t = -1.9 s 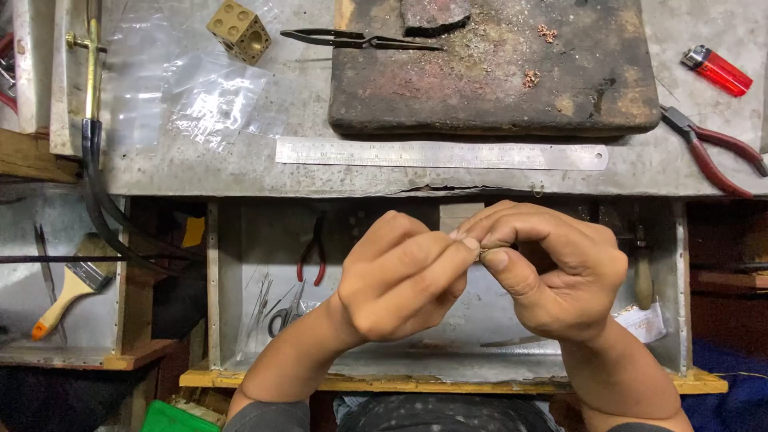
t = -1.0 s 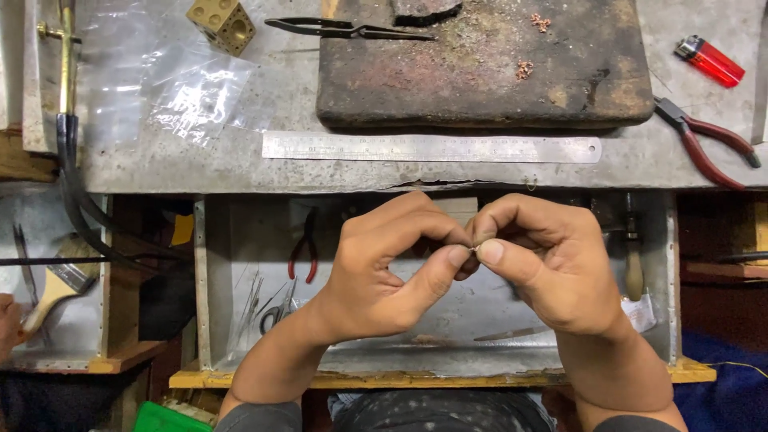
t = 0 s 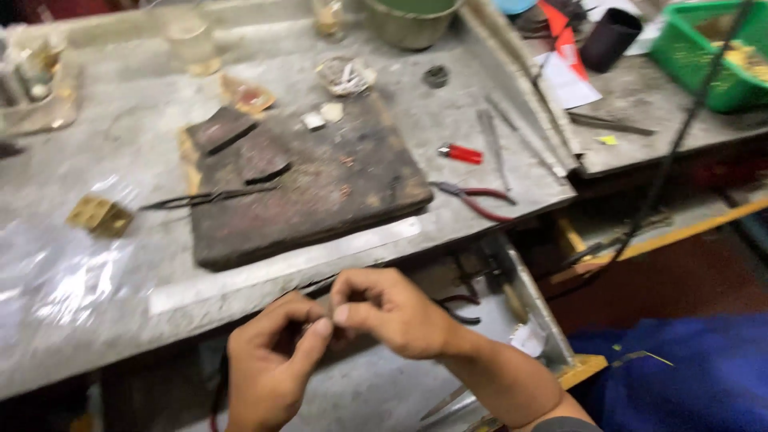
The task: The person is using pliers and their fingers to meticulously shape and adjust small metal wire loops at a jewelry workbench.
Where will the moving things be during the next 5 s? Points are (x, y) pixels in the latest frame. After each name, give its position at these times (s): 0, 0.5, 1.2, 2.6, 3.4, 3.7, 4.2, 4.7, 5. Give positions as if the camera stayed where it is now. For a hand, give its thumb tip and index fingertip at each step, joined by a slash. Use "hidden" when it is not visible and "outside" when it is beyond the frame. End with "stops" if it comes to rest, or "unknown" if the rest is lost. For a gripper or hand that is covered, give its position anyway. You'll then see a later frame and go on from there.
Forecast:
small copper wire-loop chain: (331, 319) (318, 313) (307, 316) (352, 314) (371, 304) (371, 305) (364, 300) stops
pointed pliers with black and red handles: (452, 305) (452, 305) (451, 298) (398, 316) (411, 333) stops
left hand: (329, 322)/(329, 333) (314, 316)/(313, 324) (301, 314)/(303, 319) (334, 312)/(339, 312) (364, 310)/(365, 306) (362, 315)/(363, 307) (345, 304)/(357, 303) (352, 311)/(358, 304) (351, 310)/(358, 302)
right hand: (332, 312)/(342, 319) (497, 194)/(495, 198) (473, 313)/(471, 312) (379, 325)/(370, 314) (387, 330)/(376, 313) (387, 323)/(375, 307) stops

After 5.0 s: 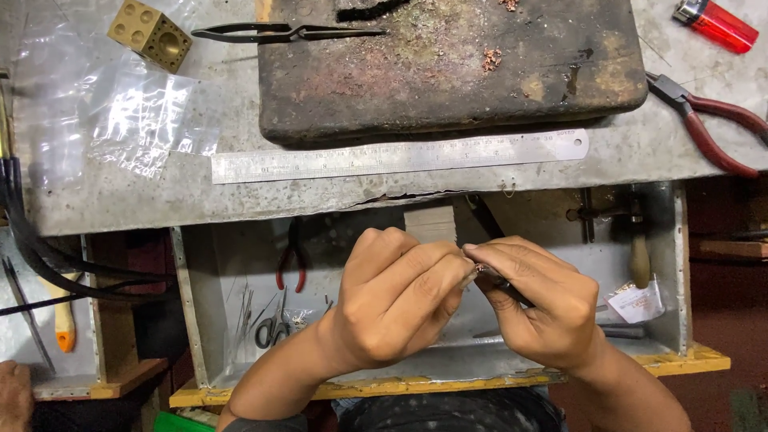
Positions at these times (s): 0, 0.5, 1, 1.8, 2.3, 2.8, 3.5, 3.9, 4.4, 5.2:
small copper wire-loop chain: (478, 268) (476, 268) (478, 273) (479, 280) (477, 279) (478, 291) (477, 290) (478, 293) (498, 303) (486, 290)
pointed pliers with black and red handles: (506, 287) (501, 285) (499, 287) (500, 292) (500, 290) (506, 282) (505, 284) (506, 287) (551, 313) (557, 319)
left hand: (456, 277)/(466, 260) (449, 274)/(460, 261) (457, 286)/(462, 271) (468, 292)/(472, 276) (465, 285)/(469, 275) (469, 290)/(474, 292) (462, 298)/(472, 291) (469, 298)/(475, 293) (490, 308)/(497, 295) (494, 308)/(497, 283)
right hand: (485, 272)/(470, 249) (481, 267)/(473, 261) (481, 273)/(477, 269) (480, 274)/(474, 266) (475, 275)/(474, 260) (547, 258)/(507, 241) (543, 264)/(502, 243) (545, 261)/(502, 250) (500, 309)/(509, 281) (516, 275)/(514, 285)

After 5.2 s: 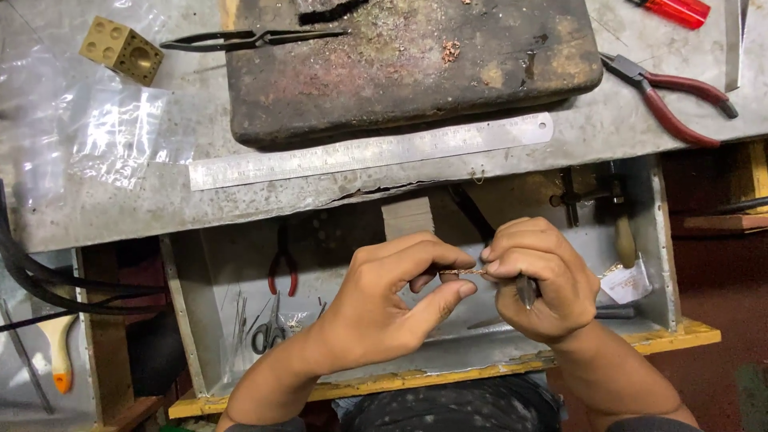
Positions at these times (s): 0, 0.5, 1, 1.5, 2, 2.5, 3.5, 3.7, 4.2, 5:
small copper wire-loop chain: (466, 272) (458, 267) (345, 257) (331, 254) (428, 256) (419, 262) (384, 255) (380, 256) (422, 280) (440, 280)
pointed pliers with black and red handles: (527, 289) (494, 288) (515, 68) (471, 33) (444, 271) (489, 296) (536, 254) stops
cutting pliers with dark red handles: (659, 91) (659, 91) (659, 91) (659, 91) (659, 91) (659, 91) (506, 249) (476, 280) (448, 281) (456, 274)
left hand: (473, 288)/(474, 264) (456, 271)/(455, 273) (381, 248)/(378, 257) (370, 246)/(366, 259) (422, 256)/(433, 257) (413, 254)/(418, 262) (368, 250)/(382, 259) (369, 255)/(379, 257) (403, 276)/(419, 268) (426, 278)/(429, 266)
right hand: (495, 256)/(493, 265) (470, 259)/(470, 261) (494, 69)/(505, 59) (458, 43)/(479, 32) (442, 254)/(448, 248) (465, 272)/(468, 268) unknown

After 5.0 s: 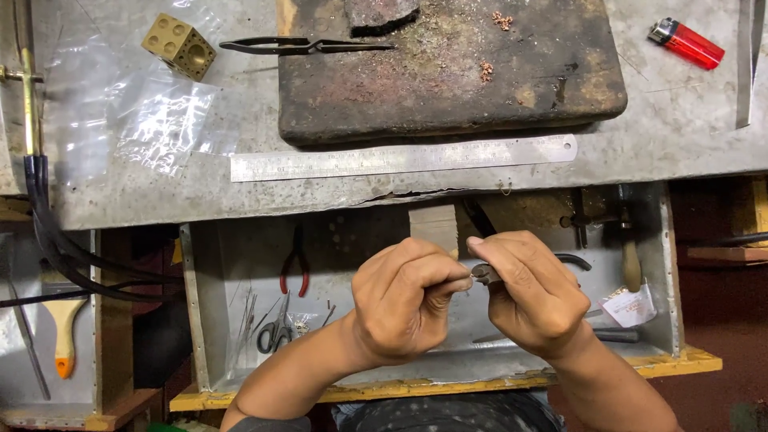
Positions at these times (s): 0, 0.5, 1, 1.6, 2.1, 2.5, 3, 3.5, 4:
small copper wire-loop chain: (472, 280) (472, 268) (476, 271) (483, 296) (485, 309) (489, 297) (473, 287) (446, 266) (463, 259)
cutting pliers with dark red handles: (487, 275) (487, 275) (487, 275) (490, 296) (493, 310) (501, 297) hidden hidden hidden
left hand: (460, 277)/(460, 267) (460, 273)/(464, 258) (466, 270)/(471, 256) (468, 290)/(478, 285) (473, 302)/(481, 308) (478, 288)/(489, 286) (463, 279)/(472, 279) (435, 266)/(449, 258) (380, 216)/(432, 185)
right hand: (503, 250)/(473, 242) (483, 267)/(474, 255) (480, 274)/(474, 257) (476, 283)/(474, 278) (497, 284)/(466, 289) (502, 278)/(477, 274) (504, 255)/(501, 244) (462, 270)/(457, 263) (468, 244)/(473, 238)

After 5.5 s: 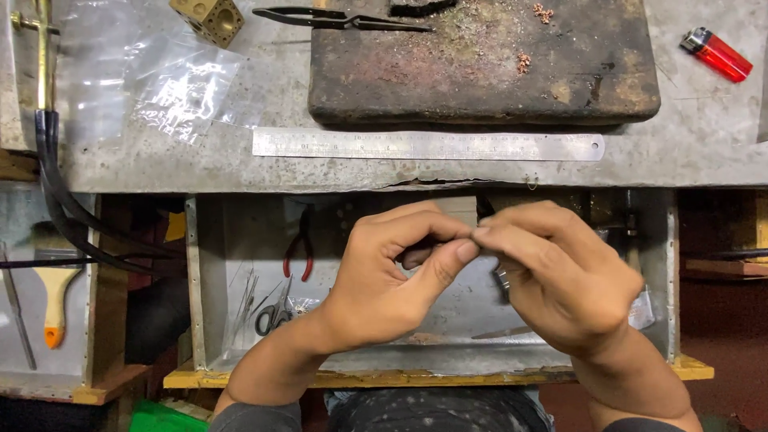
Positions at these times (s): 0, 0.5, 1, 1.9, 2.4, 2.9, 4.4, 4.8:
small copper wire-loop chain: (475, 241) (476, 252) (458, 262) (464, 266) (483, 276) (490, 265) (487, 258) (492, 258)
left hand: (474, 244)/(477, 244) (470, 255)/(477, 254) (472, 267)/(477, 263) (480, 269)/(485, 262) (478, 275)/(484, 269) (486, 269)/(488, 256) (480, 260)/(480, 251) (485, 264)/(488, 251)
right hand: (506, 233)/(482, 231) (502, 251)/(506, 233) (488, 264)/(493, 264) (497, 287)/(501, 265) (489, 285)/(503, 273) (502, 239)/(501, 261) (494, 264)/(490, 256) (496, 258)/(499, 254)

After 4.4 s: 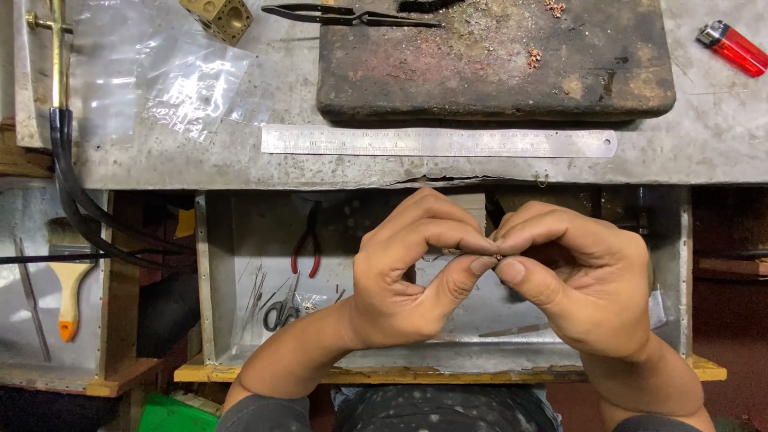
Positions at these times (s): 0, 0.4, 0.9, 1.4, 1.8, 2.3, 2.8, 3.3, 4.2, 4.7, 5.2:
small copper wire-loop chain: (496, 257) (500, 257) (494, 256) (480, 245) (479, 238) (484, 247) (527, 247) (543, 250) stops
pointed pliers with black and red handles: hidden hidden hidden hidden (551, 258) (579, 265) (528, 278) (534, 273) (530, 276) (538, 275) (538, 272)
left hand: (489, 259)/(489, 250) (494, 263)/(497, 250) (492, 259)/(491, 248) (474, 239)/(473, 251) (463, 238)/(468, 242) (477, 255)/(479, 253) (513, 256)/(520, 250) (531, 261)/(529, 253) (528, 265)/(528, 254) (527, 273)/(532, 260) (528, 274)/(529, 259)
right hand: (502, 263)/(499, 255) (505, 257)/(508, 254) (508, 262)/(509, 251) (514, 228)/(515, 210) (582, 253)/(567, 238) (579, 261)/(557, 252) (512, 270)/(504, 252) (520, 260)/(516, 260) (520, 264)/(513, 257) (526, 260)/(520, 255) (530, 256)/(525, 261)

